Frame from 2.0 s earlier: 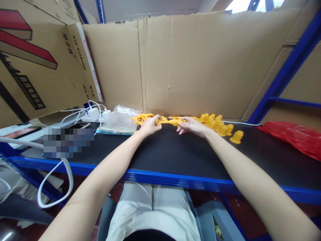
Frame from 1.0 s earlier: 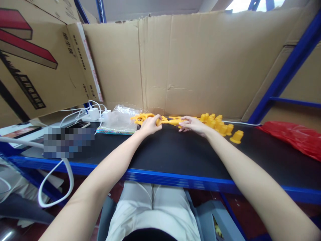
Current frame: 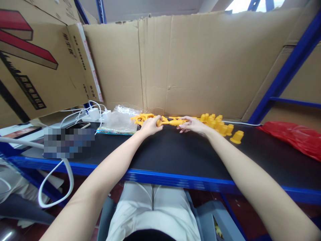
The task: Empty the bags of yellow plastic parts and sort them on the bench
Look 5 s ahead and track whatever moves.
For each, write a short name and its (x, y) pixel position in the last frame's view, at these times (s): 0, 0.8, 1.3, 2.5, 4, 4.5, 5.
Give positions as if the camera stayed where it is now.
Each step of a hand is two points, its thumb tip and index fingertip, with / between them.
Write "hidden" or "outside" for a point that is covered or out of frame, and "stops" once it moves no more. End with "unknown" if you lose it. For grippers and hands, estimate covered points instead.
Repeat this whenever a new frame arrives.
yellow corkscrew handle with metal spiral: (162, 123) (162, 123) (162, 122) (163, 122) (163, 122) (184, 109) (181, 112)
yellow plastic corkscrew body: (179, 123) (179, 123) (179, 123) (179, 124) (179, 123) (196, 114) (184, 119)
left hand: (162, 126)/(162, 122) (163, 126)/(161, 122) (166, 127)/(162, 120) (165, 127)/(161, 120) (166, 127)/(163, 119) (164, 129)/(165, 115) (163, 130)/(165, 120)
right hand: (179, 126)/(178, 121) (179, 125)/(178, 123) (178, 124)/(179, 123) (178, 125)/(178, 122) (178, 118)/(179, 125) (191, 112)/(196, 114) (178, 120)/(183, 117)

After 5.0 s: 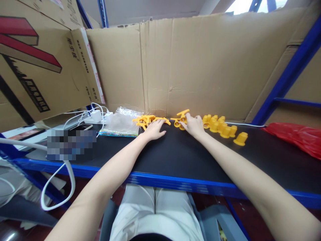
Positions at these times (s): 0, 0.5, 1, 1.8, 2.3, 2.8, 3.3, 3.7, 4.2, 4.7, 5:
yellow corkscrew handle with metal spiral: (183, 113) (177, 113) (175, 116) (174, 118) (172, 118) (172, 118) (172, 118) (172, 118) hidden hidden hidden
yellow plastic corkscrew body: (186, 120) (177, 120) hidden hidden hidden hidden hidden hidden hidden hidden hidden
yellow corkscrew handle with metal spiral: hidden hidden hidden hidden (162, 121) (162, 121) (161, 124) (160, 128) (169, 128) stops
left hand: (165, 131)/(166, 121) (164, 131)/(165, 122) (161, 132)/(161, 126) (159, 130)/(158, 128) (157, 130)/(158, 126) (156, 128)/(157, 127) (154, 119)/(157, 119) (158, 116)/(160, 114) (163, 123)/(165, 118) (165, 133)/(168, 130) (163, 131)/(167, 125)
right hand: (180, 121)/(185, 118) (173, 120)/(177, 116) (170, 123)/(173, 120) (172, 124)/(174, 122) (175, 124)/(172, 121) (176, 124)/(172, 123) (174, 124)/(173, 123) (174, 125)/(179, 120) (173, 125)/(174, 119) (172, 125)/(169, 122) (173, 124)/(171, 122)

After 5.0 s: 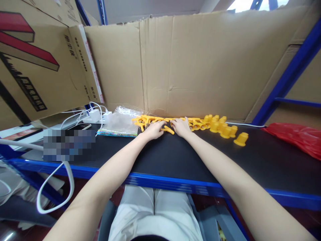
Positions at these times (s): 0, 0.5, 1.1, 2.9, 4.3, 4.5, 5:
yellow corkscrew handle with metal spiral: (166, 129) (162, 126) (159, 127) (159, 132) (161, 133) (161, 133) (163, 128)
yellow plastic corkscrew body: (241, 139) (241, 139) (241, 139) (240, 140) (184, 131) (184, 131) (185, 126)
left hand: (162, 131)/(167, 125) (162, 123)/(162, 118) (163, 120)/(162, 116) (157, 135)/(157, 133) (158, 136)/(157, 133) (158, 136)/(157, 133) (163, 131)/(164, 127)
right hand: (173, 124)/(171, 122) (172, 123)/(172, 122) (173, 124)/(173, 122) (224, 131)/(230, 130) (183, 135)/(182, 128) (182, 134)/(182, 128) (181, 130)/(181, 124)

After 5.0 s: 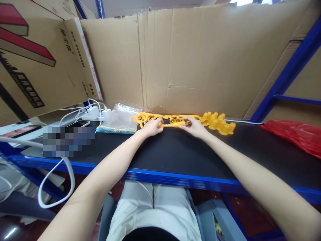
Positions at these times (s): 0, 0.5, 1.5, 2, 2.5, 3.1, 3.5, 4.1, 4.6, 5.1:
left hand: (162, 128)/(163, 124) (161, 126)/(161, 122) (162, 125)/(163, 120) (162, 124)/(163, 119) (162, 125)/(163, 120) (162, 125)/(163, 120) (165, 125)/(163, 119) stops
right hand: (179, 127)/(180, 120) (181, 125)/(180, 118) (188, 113)/(185, 129) (184, 124)/(182, 117) (182, 122)/(180, 121) (183, 117)/(184, 128) (182, 125)/(181, 118) (182, 122)/(181, 120) (183, 121)/(183, 123) (181, 122)/(180, 119)

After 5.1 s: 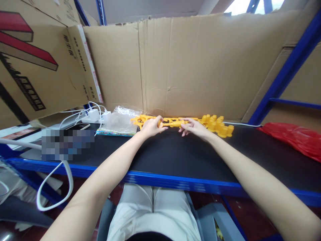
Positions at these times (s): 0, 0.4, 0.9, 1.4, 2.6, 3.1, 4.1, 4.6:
yellow corkscrew handle with metal spiral: (163, 125) (163, 125) (163, 124) (180, 111) (170, 117) stops
yellow plastic corkscrew body: (181, 124) (182, 124) (181, 124) (195, 115) hidden hidden hidden hidden
left hand: (166, 128)/(163, 122) (167, 128)/(163, 122) (167, 128)/(163, 121) (160, 131)/(161, 122) (157, 130)/(157, 125) (156, 128)/(158, 125) (157, 128)/(156, 128) (158, 129)/(159, 130)
right hand: (180, 124)/(179, 121) (181, 124)/(181, 125) (182, 120)/(181, 124) (188, 116)/(193, 113) (171, 124)/(166, 120) stops

